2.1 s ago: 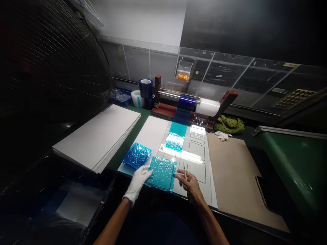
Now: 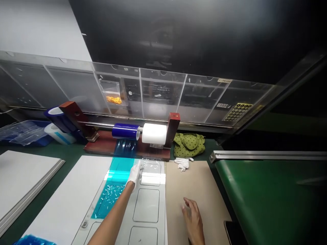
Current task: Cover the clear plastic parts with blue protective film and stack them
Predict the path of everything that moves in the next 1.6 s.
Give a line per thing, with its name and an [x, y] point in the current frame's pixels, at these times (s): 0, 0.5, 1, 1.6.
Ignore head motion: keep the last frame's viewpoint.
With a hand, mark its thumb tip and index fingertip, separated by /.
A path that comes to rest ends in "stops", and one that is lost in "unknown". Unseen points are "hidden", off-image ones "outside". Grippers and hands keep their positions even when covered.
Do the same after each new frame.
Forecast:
clear protective film strip: [150, 171] [151, 170] [152, 172] [140, 244]
right hand: [184, 205]/[183, 199] [170, 179]/[166, 180] [162, 193]/[161, 200] outside

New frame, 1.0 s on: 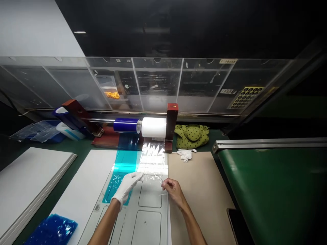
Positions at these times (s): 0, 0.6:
clear protective film strip: [153, 163] [141, 225]
left hand: [143, 173]/[142, 180] outside
right hand: [163, 182]/[162, 189] outside

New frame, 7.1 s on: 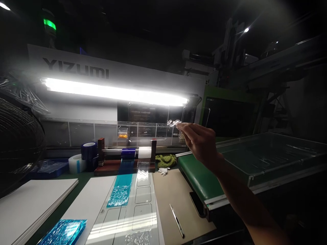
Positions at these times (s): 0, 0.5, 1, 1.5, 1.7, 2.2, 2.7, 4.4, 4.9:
clear square plastic part: [156, 126] [152, 123] [111, 232] [125, 234] [123, 236] [117, 244] [124, 239] hidden outside
clear square plastic part: [197, 123] [197, 121] [167, 201] [168, 216] [167, 214] [158, 232] [152, 221] hidden outside
clear plastic sprue: [174, 123] [172, 120] [145, 194] [147, 218] [143, 223] [135, 223] [137, 233] hidden hidden
right hand: [183, 129]/[176, 127] [183, 125]/[174, 124] [162, 191]/[157, 195] [160, 224]/[150, 200] [176, 240]/[155, 183] outside/[152, 201] [164, 243]/[140, 192] [271, 237]/outside [188, 222]/[189, 227]

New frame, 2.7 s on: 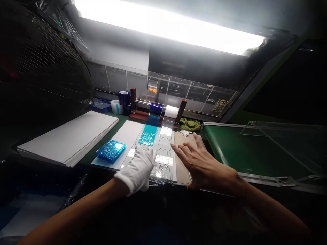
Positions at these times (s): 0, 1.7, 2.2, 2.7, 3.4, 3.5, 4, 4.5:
slim metal craft knife: [190, 170] [190, 170] [190, 170] [186, 165] [175, 199] [174, 200] [179, 205] [188, 217]
clear square plastic part: [152, 167] hidden [147, 178] [144, 186] [162, 200] [163, 200] [170, 205] [177, 204]
clear square plastic part: [180, 168] hidden [147, 178] [145, 186] [167, 201] [168, 201] [175, 206] [183, 206]
right hand: [186, 185]/[172, 143] [292, 223]/[282, 235] [200, 175]/[200, 178] [183, 158]/[183, 158] outside/[172, 204] outside/[170, 203] outside/[172, 209] outside/[186, 216]

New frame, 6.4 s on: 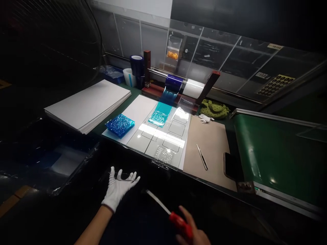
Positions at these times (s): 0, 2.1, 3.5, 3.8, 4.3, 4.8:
clear square plastic part: [124, 178] [123, 151] hidden hidden hidden hidden
left hand: [117, 167]/[123, 169] [117, 142]/[137, 144] unknown
right hand: [176, 236]/[178, 209] [203, 190]/[205, 192] unknown

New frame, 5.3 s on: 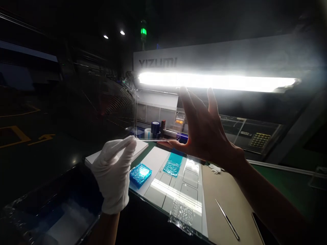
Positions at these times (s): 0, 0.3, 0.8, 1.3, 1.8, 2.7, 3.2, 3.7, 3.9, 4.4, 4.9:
blue protective film strip: [173, 164] [173, 164] [173, 164] [173, 164] [173, 164] hidden hidden [172, 166] [172, 164] [169, 179] [167, 179]
clear square plastic part: [159, 115] [183, 154] [189, 193] stops
left hand: [136, 144]/[133, 140] [171, 167]/[168, 161] [174, 212]/[172, 213] [171, 216]/[170, 218] [170, 214]/[168, 216] unknown
right hand: [169, 137]/[178, 90] [192, 165]/[198, 139] [194, 199]/[195, 179] [191, 198]/[192, 180] [190, 198]/[192, 179] [197, 200]/[200, 187] [198, 200]/[197, 188] [188, 174]/[186, 174] [179, 169]/[176, 175] [165, 200]/[164, 209] [158, 209]/[156, 221]

